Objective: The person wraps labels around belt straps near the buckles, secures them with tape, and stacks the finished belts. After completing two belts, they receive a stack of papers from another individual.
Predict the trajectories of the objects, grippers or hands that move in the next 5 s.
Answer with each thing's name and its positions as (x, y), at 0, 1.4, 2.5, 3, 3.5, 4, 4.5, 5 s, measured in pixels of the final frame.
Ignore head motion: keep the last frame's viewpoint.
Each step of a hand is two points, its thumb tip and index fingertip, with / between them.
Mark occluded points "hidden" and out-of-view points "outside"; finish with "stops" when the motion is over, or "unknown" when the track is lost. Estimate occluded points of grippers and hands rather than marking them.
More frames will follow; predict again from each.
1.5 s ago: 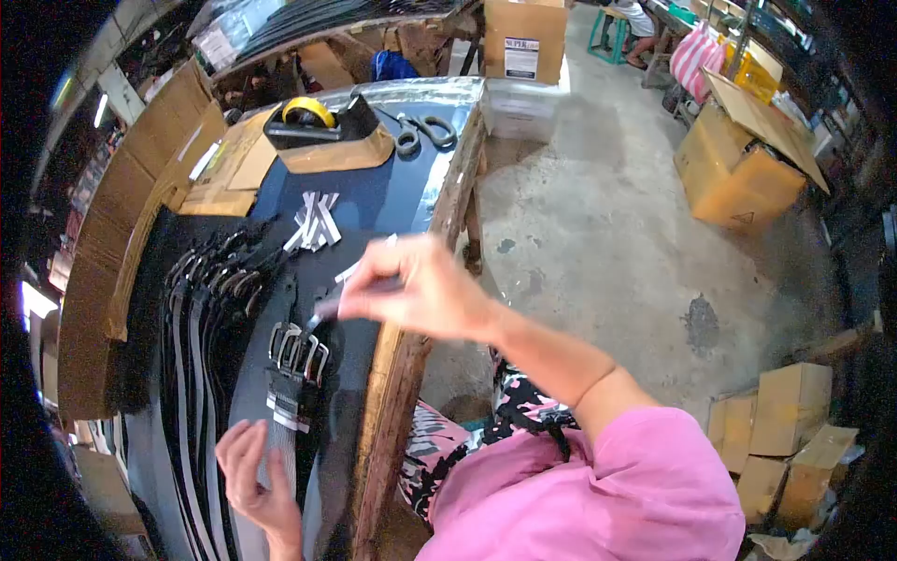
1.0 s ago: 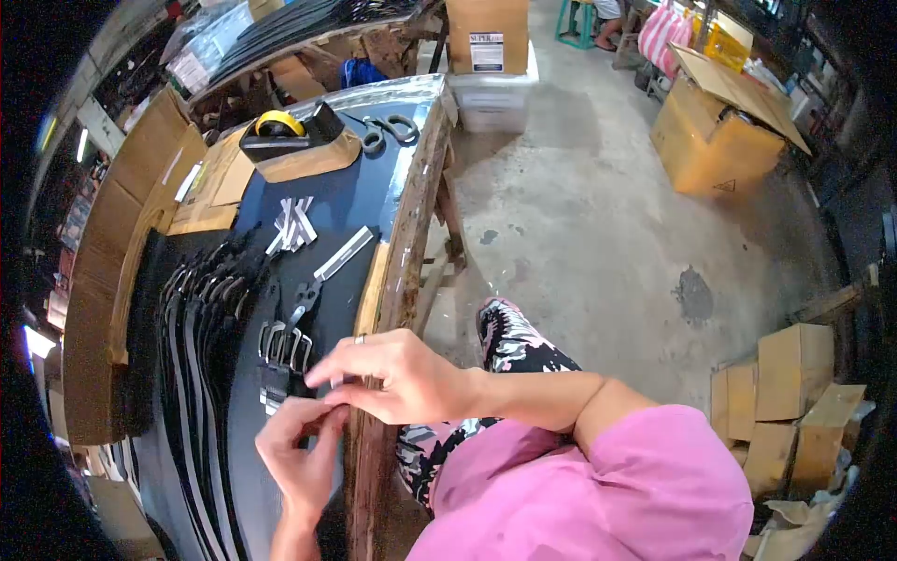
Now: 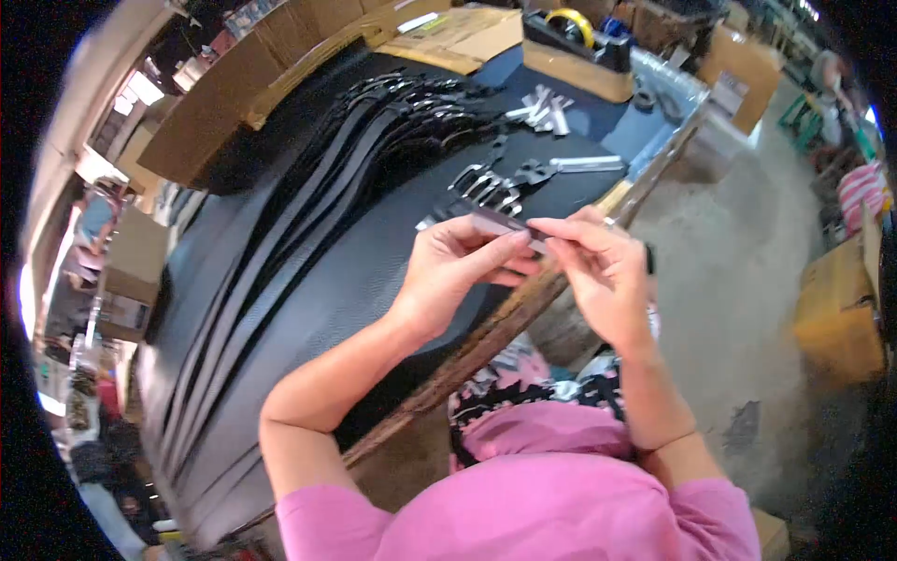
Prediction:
purple and white paper label: (499, 224) (519, 151) (475, 131) (425, 138) (429, 144) (433, 144) (421, 145) (426, 157)
black leather belt with metal buckle: hidden (328, 96) (428, 93) (459, 105) (460, 112) (463, 113) (456, 112) (476, 128)
left hand: (517, 239)/(524, 238) (334, 100)/(333, 106) (426, 131)/(421, 114) (443, 166)/(431, 142) (445, 166)/(434, 135) (449, 165)/(439, 137) stops
right hand: (556, 244)/(544, 225) (543, 168)/(536, 149) (517, 140)/(511, 136) (462, 145)/(474, 145) (460, 144)/(476, 140) (460, 142)/(478, 142) (456, 145)/(474, 144) (462, 159)/(484, 131)

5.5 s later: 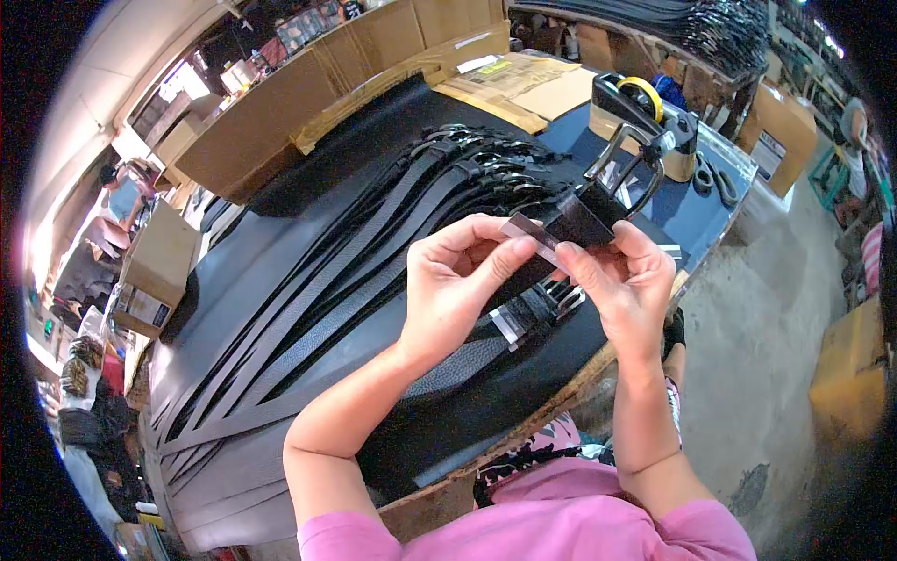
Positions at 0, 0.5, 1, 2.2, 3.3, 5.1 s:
purple and white paper label: (537, 238) (538, 246) (538, 252) (543, 254) (547, 255) (547, 263)
black leather belt with metal buckle: (579, 222) (576, 225) (575, 231) (576, 231) (575, 234) (579, 242)
left hand: (528, 245)/(529, 233) (527, 247)/(529, 238) (530, 252)/(531, 243) (530, 255)/(531, 246) (535, 260)/(534, 257) (539, 262)/(534, 261)
right hand: (564, 253)/(570, 228) (562, 258)/(568, 234) (556, 263)/(563, 243) (563, 273)/(572, 264) (567, 274)/(572, 264) (570, 279)/(574, 268)

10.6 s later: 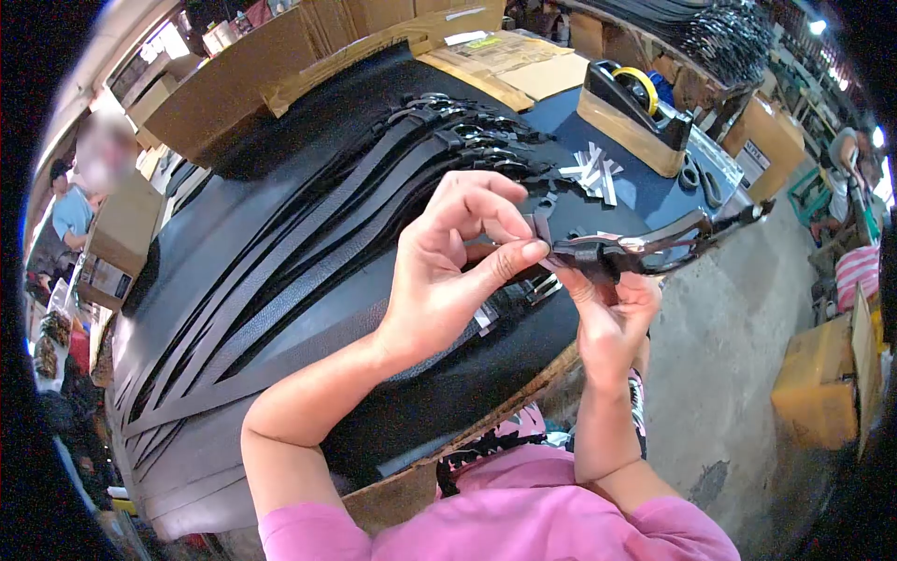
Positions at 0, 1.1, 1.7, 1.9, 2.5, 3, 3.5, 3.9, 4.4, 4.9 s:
purple and white paper label: (547, 250) (549, 256) (555, 258) (520, 226) (522, 224) (495, 197) (496, 200) (495, 199) (496, 203) (501, 222)
black leather belt with metal buckle: (586, 257) (586, 259) (577, 243) (539, 218) (550, 188) (513, 159) (517, 163) (515, 161) (518, 164) (529, 182)
left hand: (539, 254)/(520, 226) (536, 267)/(540, 246) (521, 253)/(522, 237) (500, 226)/(495, 210) (496, 212)/(490, 193) (474, 187)/(462, 172) (466, 186)/(460, 174) (466, 180)/(458, 174) (470, 181)/(464, 175) (482, 191)/(477, 191)
right hand: (561, 277)/(580, 246) (563, 280)/(580, 247) (573, 274)/(595, 218) (551, 245)/(560, 207) (545, 222)/(565, 187) (512, 213)/(519, 196) (518, 216)/(525, 206) (519, 218)/(524, 201) (521, 219)/(528, 210) (516, 232)/(518, 201)

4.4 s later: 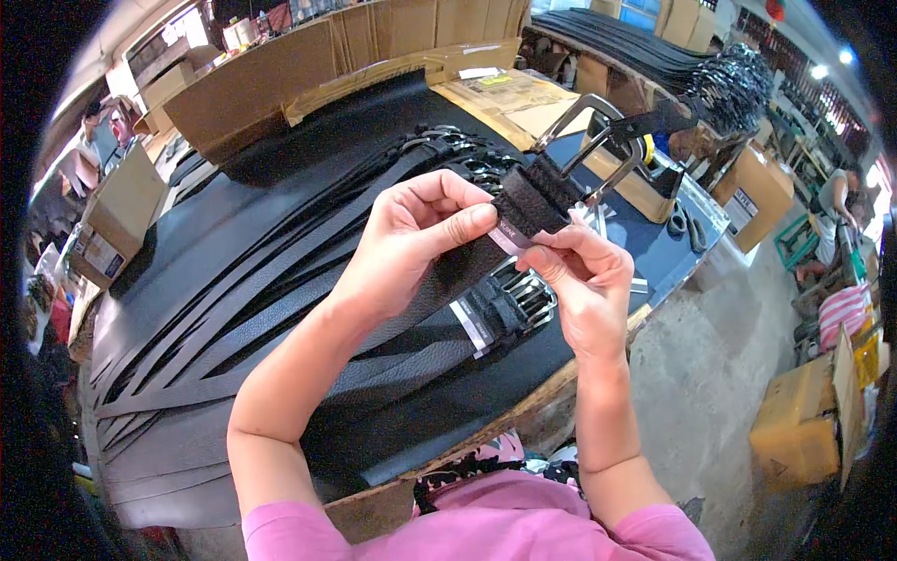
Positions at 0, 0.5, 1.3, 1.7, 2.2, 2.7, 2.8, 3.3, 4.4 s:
purple and white paper label: (509, 236) (511, 253) (509, 255) (513, 224) (524, 247) (530, 252) (522, 246) (512, 231) (502, 221)
black leather belt with metal buckle: (531, 203) (539, 220) (547, 228) (549, 208) (552, 217) (548, 219) (543, 210) (537, 194) (527, 181)
left hand: (491, 214)/(484, 208) (500, 224)/(494, 223) (512, 242)/(516, 228) (512, 238)/(515, 225) (510, 229)/(515, 218) (514, 238)/(521, 230) (505, 228)/(511, 223) (493, 214)/(503, 190) (483, 206)/(491, 185)
right hand: (528, 252)/(535, 244) (522, 263)/(527, 236) (520, 259)/(530, 228) (526, 239)/(538, 217) (600, 198)/(583, 201) (583, 192)/(558, 197) (572, 208)/(553, 189) (538, 238)/(543, 177) (527, 225)/(541, 178)

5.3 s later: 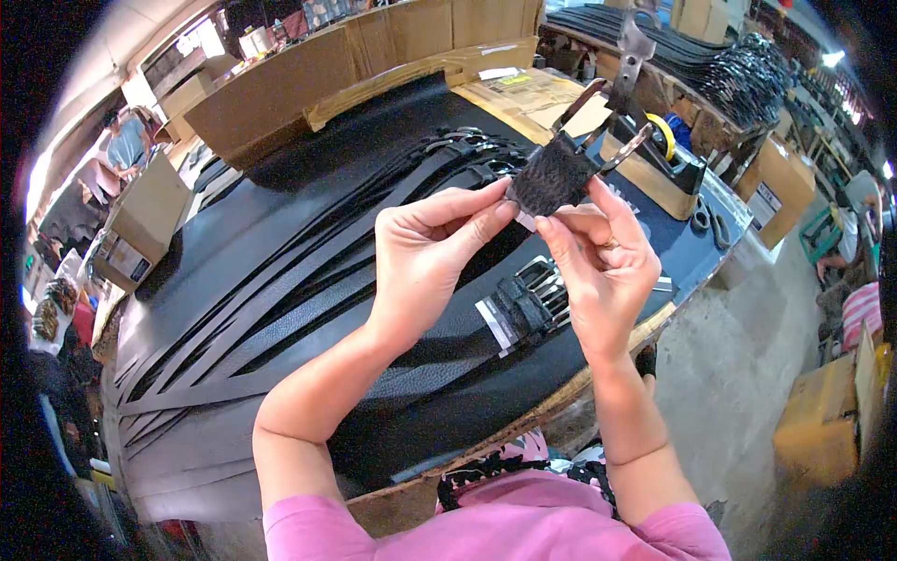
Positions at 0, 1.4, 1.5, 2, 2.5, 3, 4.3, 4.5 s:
right hand: (545, 228)/(581, 174) (540, 230)/(542, 220) (540, 233)/(543, 222) (546, 245)/(547, 228) (546, 245)/(551, 231) (545, 241)/(548, 227) (541, 229)/(546, 220) (550, 250)/(551, 226)

